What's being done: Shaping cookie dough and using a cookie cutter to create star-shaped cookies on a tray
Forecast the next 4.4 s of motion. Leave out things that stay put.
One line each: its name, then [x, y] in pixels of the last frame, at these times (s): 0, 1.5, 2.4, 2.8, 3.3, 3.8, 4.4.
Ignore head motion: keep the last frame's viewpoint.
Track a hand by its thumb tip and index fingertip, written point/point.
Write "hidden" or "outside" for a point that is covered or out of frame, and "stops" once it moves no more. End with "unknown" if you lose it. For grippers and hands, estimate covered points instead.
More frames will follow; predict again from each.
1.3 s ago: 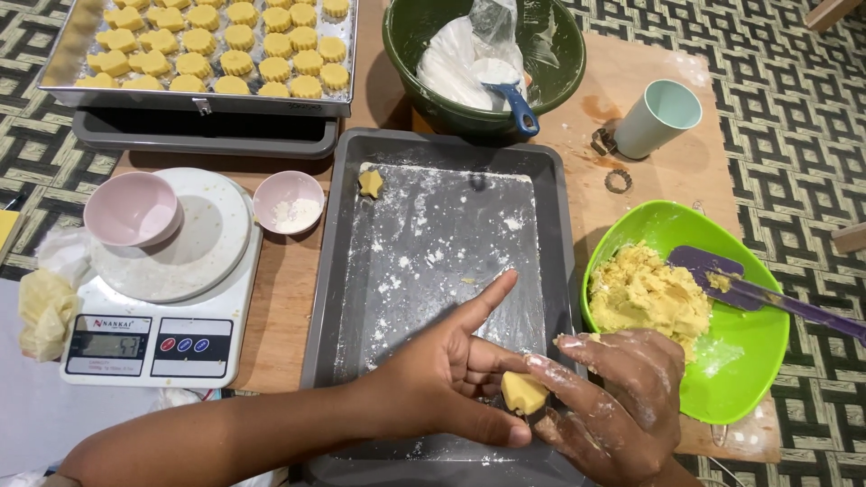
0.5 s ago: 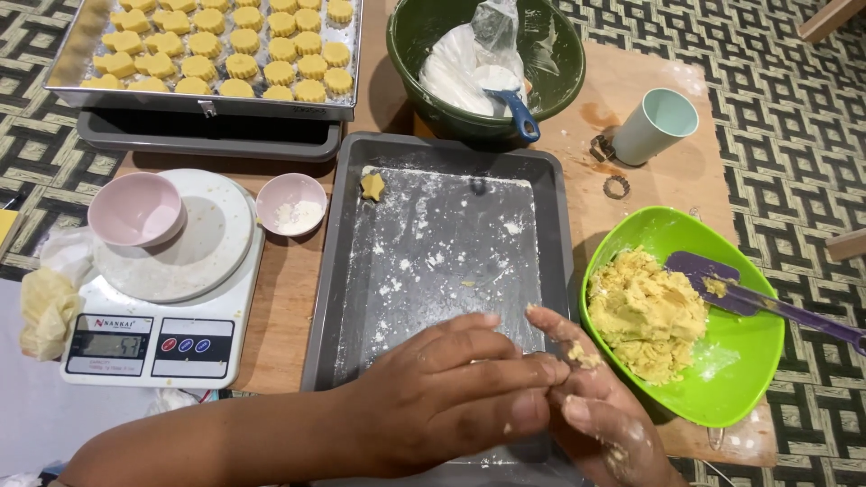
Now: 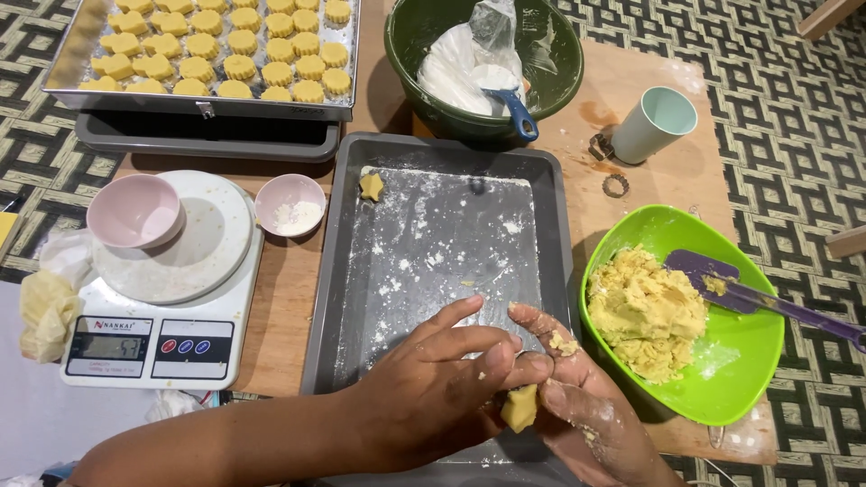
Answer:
left hand: [507, 407]/[503, 361] [399, 378]/[354, 258] [401, 381]/[370, 266] stops
right hand: [548, 390]/[512, 310] [678, 310]/[662, 259] [664, 315]/[621, 283] [719, 284]/[699, 237] [682, 294]/[647, 276] [669, 317]/[645, 290] [642, 298]/[604, 281]

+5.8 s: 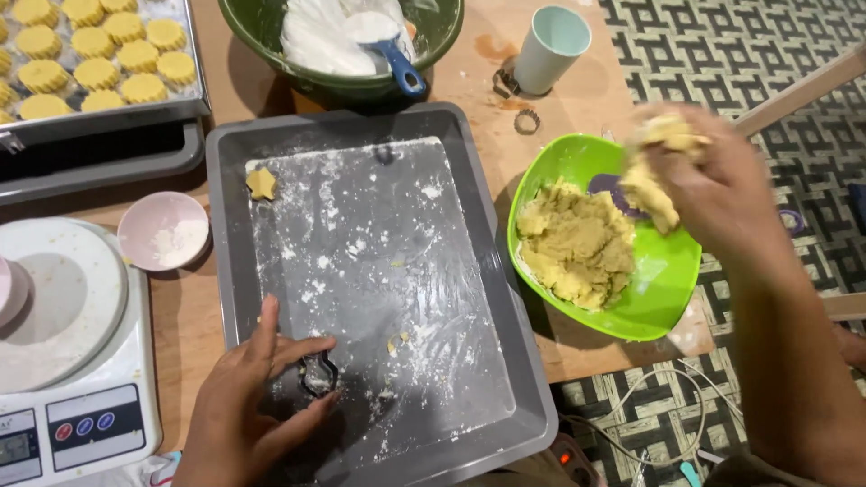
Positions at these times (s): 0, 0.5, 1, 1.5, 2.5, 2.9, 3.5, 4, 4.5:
right hand: [644, 155]/[625, 142] [604, 208]/[580, 179] [611, 206]/[594, 150] [645, 203]/[644, 172] [602, 179]/[678, 197] [585, 220]/[625, 180] [568, 259]/[542, 227] [634, 217]/[610, 160] [590, 233]/[571, 191]

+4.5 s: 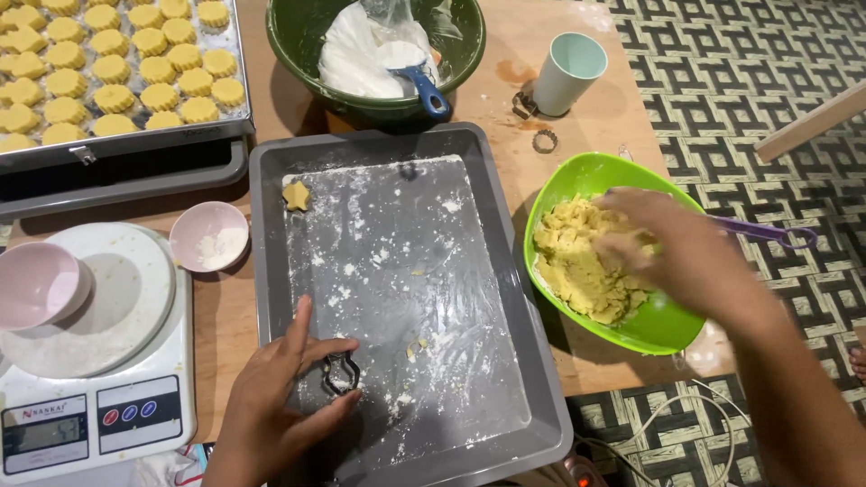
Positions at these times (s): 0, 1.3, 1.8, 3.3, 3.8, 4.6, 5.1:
metal star cookie cutter: [340, 375] [339, 376] [340, 376] [379, 347] stops
left hand: [356, 398]/[302, 296] [359, 398]/[304, 299] [358, 397]/[304, 297] [391, 366]/[401, 293] [389, 371]/[398, 302] [394, 368]/[405, 305] [393, 369]/[404, 307]
right hand: [602, 248]/[585, 208] [613, 250]/[611, 222] [576, 244]/[565, 218] [622, 224]/[618, 213] [605, 236]/[591, 217] [562, 240]/[553, 218] [597, 224]/[587, 205]

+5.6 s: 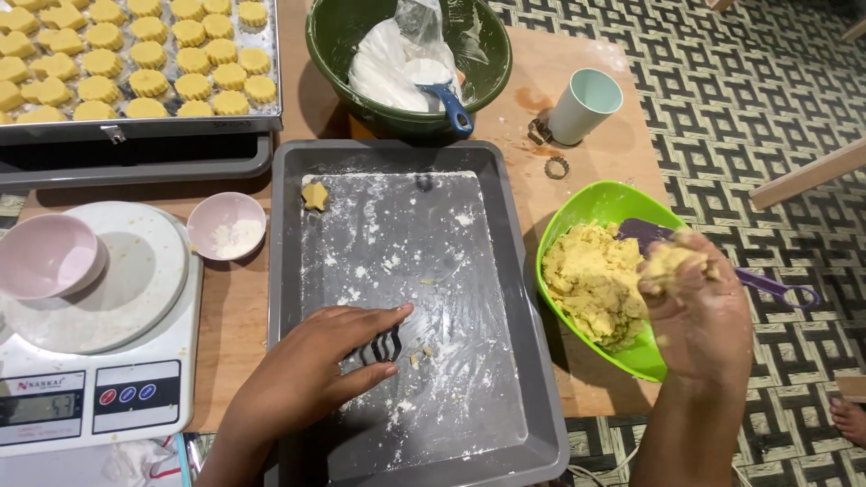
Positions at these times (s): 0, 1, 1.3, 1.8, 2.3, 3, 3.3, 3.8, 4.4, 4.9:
metal star cookie cutter: [380, 346] [379, 345] [378, 345] [381, 344] [382, 344] [380, 346] [389, 360] [391, 365] stops
small lump of yellow dough: hidden hidden hidden hidden [678, 267] [674, 260] [646, 304] hidden hidden [427, 325]
left hand: [393, 370]/[410, 311] [392, 370]/[409, 312] [391, 371]/[408, 311] [393, 369]/[410, 311] [395, 369]/[411, 311] [394, 369]/[410, 309] [403, 378]/[420, 315] [406, 391]/[425, 329] [408, 393]/[428, 331] [406, 389]/[415, 332]
right hand: [691, 262]/[682, 245] [636, 278]/[636, 273] [639, 276]/[633, 256] [622, 302]/[611, 271] [704, 258]/[675, 241] [668, 259]/[652, 245] [668, 282]/[639, 280] [577, 296]/[571, 275] [626, 288]/[609, 274] [436, 328]/[405, 291]

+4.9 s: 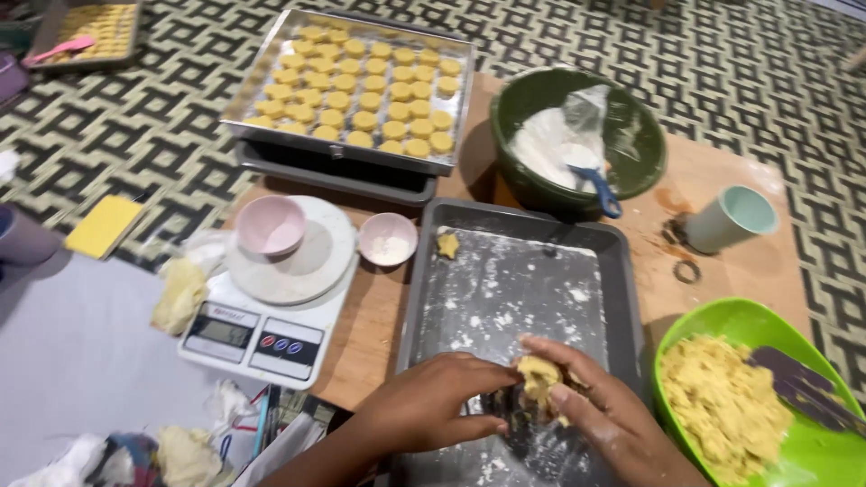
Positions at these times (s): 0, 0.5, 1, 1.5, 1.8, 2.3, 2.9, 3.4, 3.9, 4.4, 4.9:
metal star cookie cutter: [501, 403] [517, 326] [510, 305] [513, 301] [514, 302] [512, 302] [517, 304] [516, 303] [512, 305] [515, 329] [523, 334]
small lump of yellow dough: [539, 379] [581, 338] [510, 410] hidden hidden hidden [510, 403] [534, 379] [565, 348] [640, 377] [769, 383]
left hand: [506, 430]/[521, 382] [525, 351]/[552, 290] [525, 328]/[537, 275] [520, 323]/[532, 273] [521, 323]/[532, 273] [527, 323]/[538, 276] [530, 324]/[541, 277] [529, 323]/[542, 276] [524, 327]/[540, 277] [524, 360]/[553, 306] [527, 364]/[558, 310]
right hand: [551, 383]/[522, 341] [571, 371]/[584, 318] [538, 450]/[513, 421] [549, 356]/[543, 339] [546, 370]/[530, 350] [501, 436]/[488, 398] [530, 448]/[507, 398] [508, 424]/[477, 381] [576, 388]/[568, 324] [635, 384]/[637, 356] [797, 404]/[786, 354]

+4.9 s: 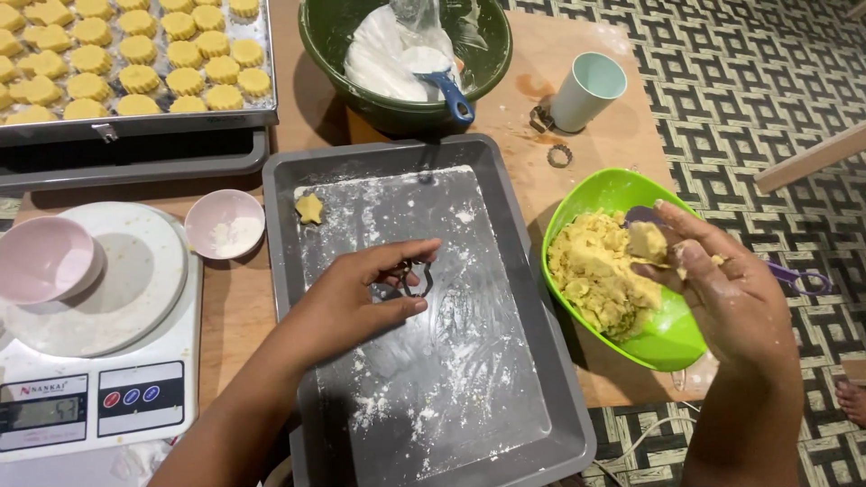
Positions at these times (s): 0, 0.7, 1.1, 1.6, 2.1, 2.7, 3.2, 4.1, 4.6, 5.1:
metal star cookie cutter: [413, 279] [423, 340] [428, 346] [428, 342] [449, 340] [449, 343] [456, 339] stops
small lump of yellow dough: [647, 242] [463, 315] [436, 342] [435, 345] [450, 337] [449, 339] [456, 339] [452, 335] [452, 335] [461, 341]
left hand: [424, 309]/[442, 240] [425, 374]/[422, 311] [415, 370]/[412, 331] [330, 349]/[337, 339] [325, 350]/[331, 341] [326, 350]/[332, 341] [330, 349]/[334, 339] stops
right hand: [671, 254]/[656, 209] [476, 314]/[451, 291] [442, 357]/[429, 324] [448, 354]/[421, 323] [479, 355]/[439, 314] [481, 372]/[453, 351] [466, 369]/[451, 326] [473, 368]/[461, 326] [481, 369]/[452, 323] [460, 363]/[440, 337]

